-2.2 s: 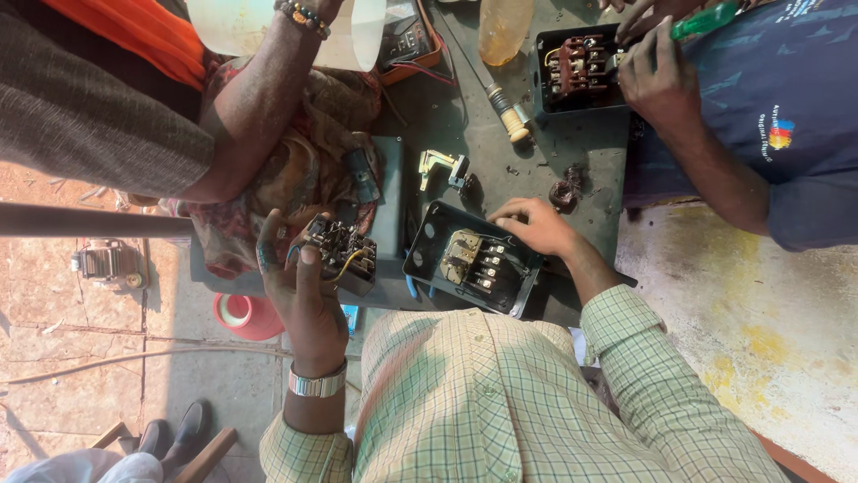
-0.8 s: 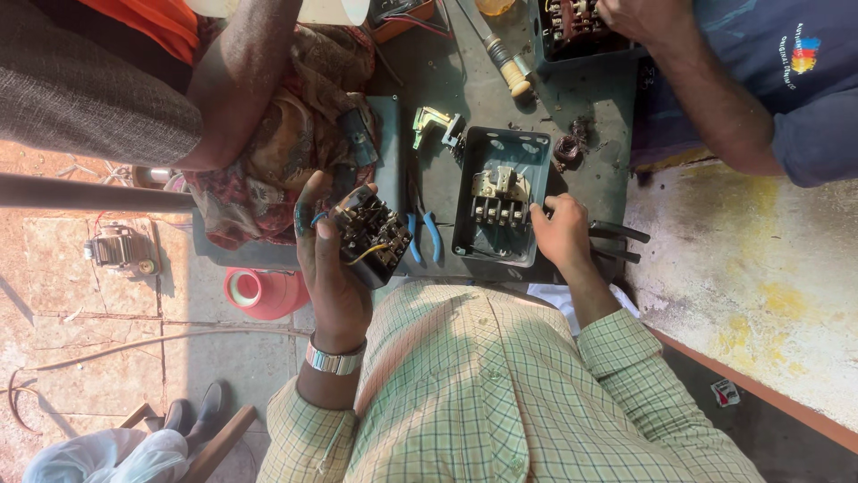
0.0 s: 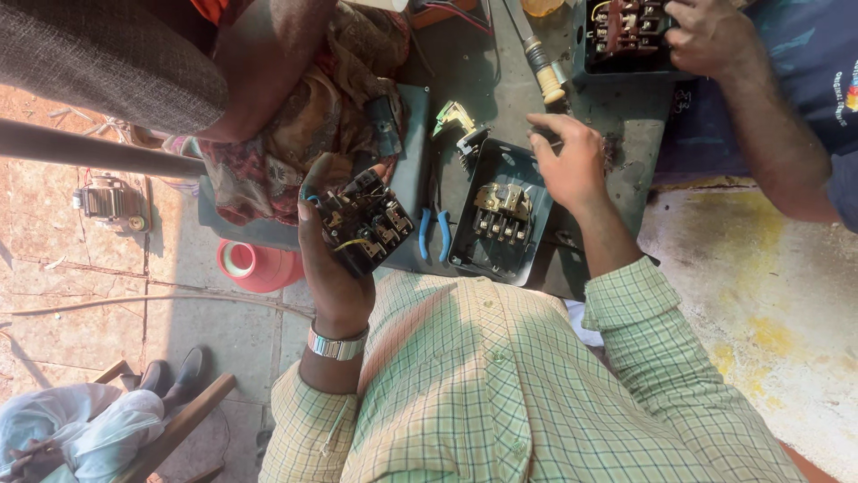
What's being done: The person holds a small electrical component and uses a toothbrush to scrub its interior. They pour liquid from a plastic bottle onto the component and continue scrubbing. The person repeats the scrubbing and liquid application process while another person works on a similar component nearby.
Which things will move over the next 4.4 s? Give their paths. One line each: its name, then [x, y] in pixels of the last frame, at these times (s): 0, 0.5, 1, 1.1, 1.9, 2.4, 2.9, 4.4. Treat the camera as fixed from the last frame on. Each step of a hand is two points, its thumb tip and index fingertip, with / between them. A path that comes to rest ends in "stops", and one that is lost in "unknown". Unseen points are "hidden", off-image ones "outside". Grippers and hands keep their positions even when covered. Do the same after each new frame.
black electrical contactor with yellow wire: [365, 223] [381, 193] [398, 174] [394, 176] [414, 168] [470, 211] [530, 245] [539, 225]
plastic bottle with blue cap: [542, 5] [542, 5] [542, 5] [542, 5] outside [691, 146] [793, 142] [800, 183]
left hand: [301, 204]/[327, 157] [355, 174]/[353, 145] [375, 151]/[375, 136] [372, 157]/[370, 142] [363, 149]/[390, 114] [451, 251]/[435, 127] [477, 294]/[497, 126] [500, 283]/[508, 95]
right hand: [532, 136]/[531, 112] [539, 67]/[546, 77] outside outside outside [653, 161]/[668, 118] [726, 193]/[696, 150] [693, 246]/[658, 207]

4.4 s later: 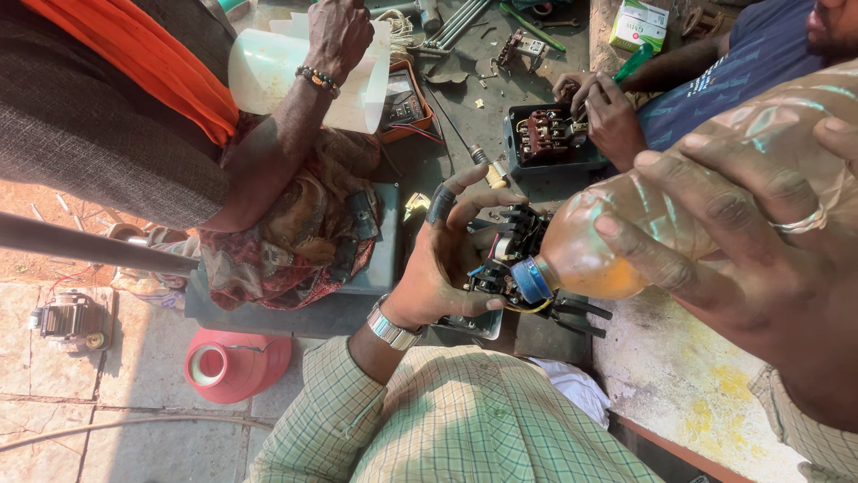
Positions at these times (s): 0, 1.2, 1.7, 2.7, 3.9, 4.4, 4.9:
plastic bottle with blue cap: [697, 201] [717, 195] [710, 198] [725, 186] [708, 197] [703, 196] [715, 171]
left hand: [497, 305]/[481, 164] [488, 306]/[466, 160] [489, 309]/[471, 166] [483, 314]/[467, 168] [518, 295]/[501, 168] [522, 301]/[503, 168] [520, 322]/[504, 181]
right hand: [637, 250]/[603, 214] [680, 211]/[627, 190] [666, 222]/[622, 195] [673, 209]/[648, 175] [665, 222]/[619, 204] [624, 277]/[603, 210] [667, 198]/[627, 166]

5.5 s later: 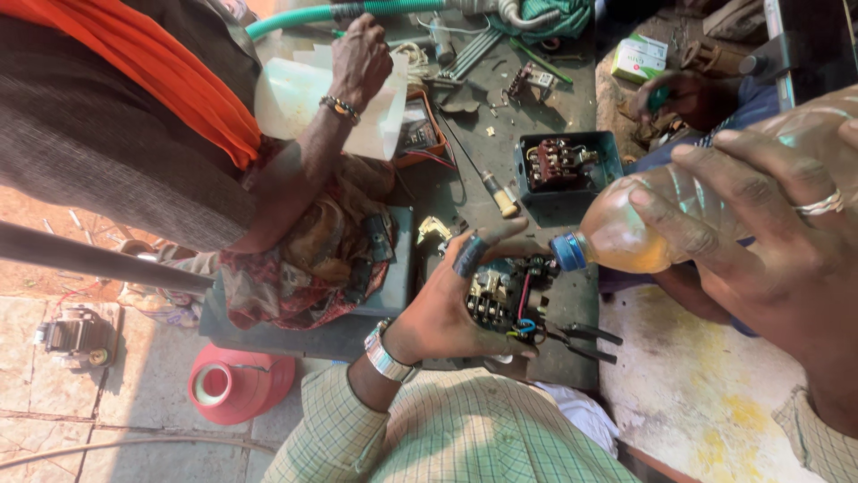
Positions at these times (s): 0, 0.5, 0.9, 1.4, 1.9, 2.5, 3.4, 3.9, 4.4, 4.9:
black electrical contactor with yellow wire: [517, 295] [527, 289] [521, 280] [515, 283] [518, 289] [517, 275] [514, 282] [502, 274] [493, 273] [485, 288]
plastic bottle with blue cap: [724, 190] [668, 231] [660, 210] [669, 200] [674, 193] [700, 214] [705, 187] [709, 199] [680, 194] [675, 205]
left hand: [526, 360]/[518, 217] [541, 346]/[535, 206] [537, 338]/[538, 194] [525, 337]/[540, 208] [528, 342]/[548, 229] [501, 314]/[468, 171] [486, 311]/[467, 175] [470, 299]/[453, 170] [458, 299]/[442, 175] [462, 311]/[439, 202]
right hand: [642, 253]/[636, 194] [647, 240]/[621, 213] [645, 247]/[620, 219] [640, 261]/[611, 209] [647, 243]/[615, 205] [646, 262]/[636, 225] [644, 245]/[613, 193] [675, 228]/[621, 219] [641, 246]/[623, 195] [600, 229]/[593, 196]

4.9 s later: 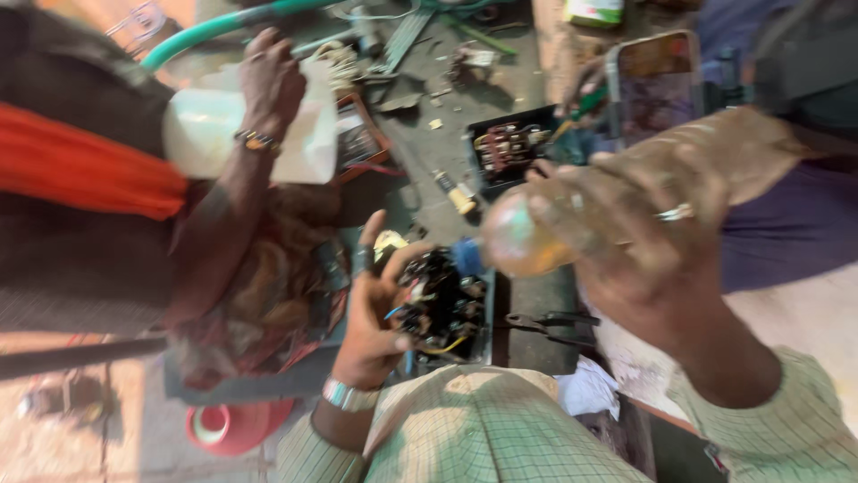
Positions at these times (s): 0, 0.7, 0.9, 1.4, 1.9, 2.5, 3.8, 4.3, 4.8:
black electrical contactor with yellow wire: [442, 303] [431, 293] [454, 316] [453, 301] [462, 289] [452, 320] [474, 279] [484, 279] [486, 279]
plastic bottle with blue cap: [623, 190] [554, 303] [546, 242] [421, 172] [392, 170] stops
green toothbrush: [485, 38] [485, 38] [485, 38] [485, 38] [485, 38] [479, 30] [505, 316] stops
left hand: [415, 342]/[383, 212] [439, 332]/[387, 220] [435, 350]/[395, 220] [437, 341]/[397, 227] [464, 335]/[430, 237] [419, 320]/[421, 303] [483, 288]/[428, 177] [495, 284]/[452, 160] [495, 284]/[456, 153]
right hand: [553, 219]/[535, 192] [551, 332]/[576, 266] [516, 293]/[574, 191] [407, 202]/[421, 134] [467, 150]/[436, 107] [484, 46]/[494, 35] [513, 326]/[507, 308] stops

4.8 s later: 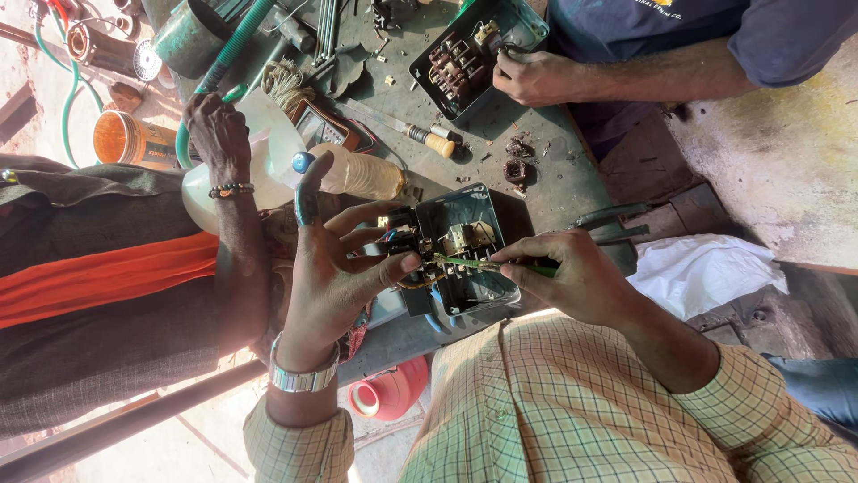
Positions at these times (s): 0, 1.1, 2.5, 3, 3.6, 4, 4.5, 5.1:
black electrical contactor with yellow wire: [410, 259] [415, 261] [416, 258] [411, 285] [425, 307] [430, 301] [426, 302] [433, 311]
green toothbrush: [496, 266] [497, 268] [494, 267] [541, 214] [478, 256] [489, 251] [461, 258] [462, 257]
left hand: [411, 264]/[327, 159] [420, 268]/[335, 154] [419, 267]/[335, 168] [349, 276]/[378, 219] [362, 283]/[402, 238] [369, 281]/[405, 237] [364, 281]/[401, 235] [370, 289]/[409, 240]
right hand: [506, 277]/[495, 260] [505, 279]/[496, 262] [500, 278]/[490, 263] [562, 232]/[553, 216] [527, 247]/[495, 251] [524, 241]/[503, 250] [490, 245]/[470, 251] [485, 246]/[463, 245]

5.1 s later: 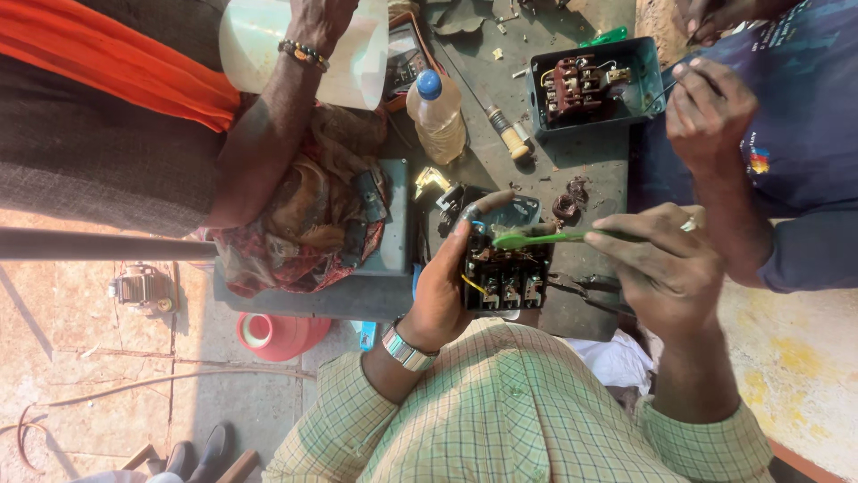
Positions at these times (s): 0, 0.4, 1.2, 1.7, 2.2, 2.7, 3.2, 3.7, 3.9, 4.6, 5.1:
black electrical contactor with yellow wire: [504, 270] [506, 264] [523, 274] [517, 275] [522, 275] [482, 261] [473, 265] [456, 256] [456, 260] [447, 235] [450, 239]
green toothbrush: [560, 237] [608, 238] [557, 259] [575, 251] [551, 257] [615, 235] [548, 252] [513, 244] [508, 244] [491, 279] [498, 266]
left hand: [461, 217]/[509, 192] [516, 285]/[502, 190] [540, 305]/[511, 181] [544, 324]/[503, 179] [547, 322]/[499, 179] [514, 304]/[453, 157] [449, 261]/[452, 162] [400, 243]/[426, 155] [394, 247]/[424, 155] [374, 200]/[434, 169] [383, 211]/[442, 188]
right hand: [586, 240]/[581, 230] [635, 243]/[639, 233] [605, 257]/[600, 251] [608, 247]/[603, 240] [602, 259]/[596, 248] [640, 241]/[644, 236] [568, 260]/[566, 247] [545, 262]/[540, 255] [541, 264]/[538, 256] [516, 265]/[509, 251] [521, 255]/[514, 244]

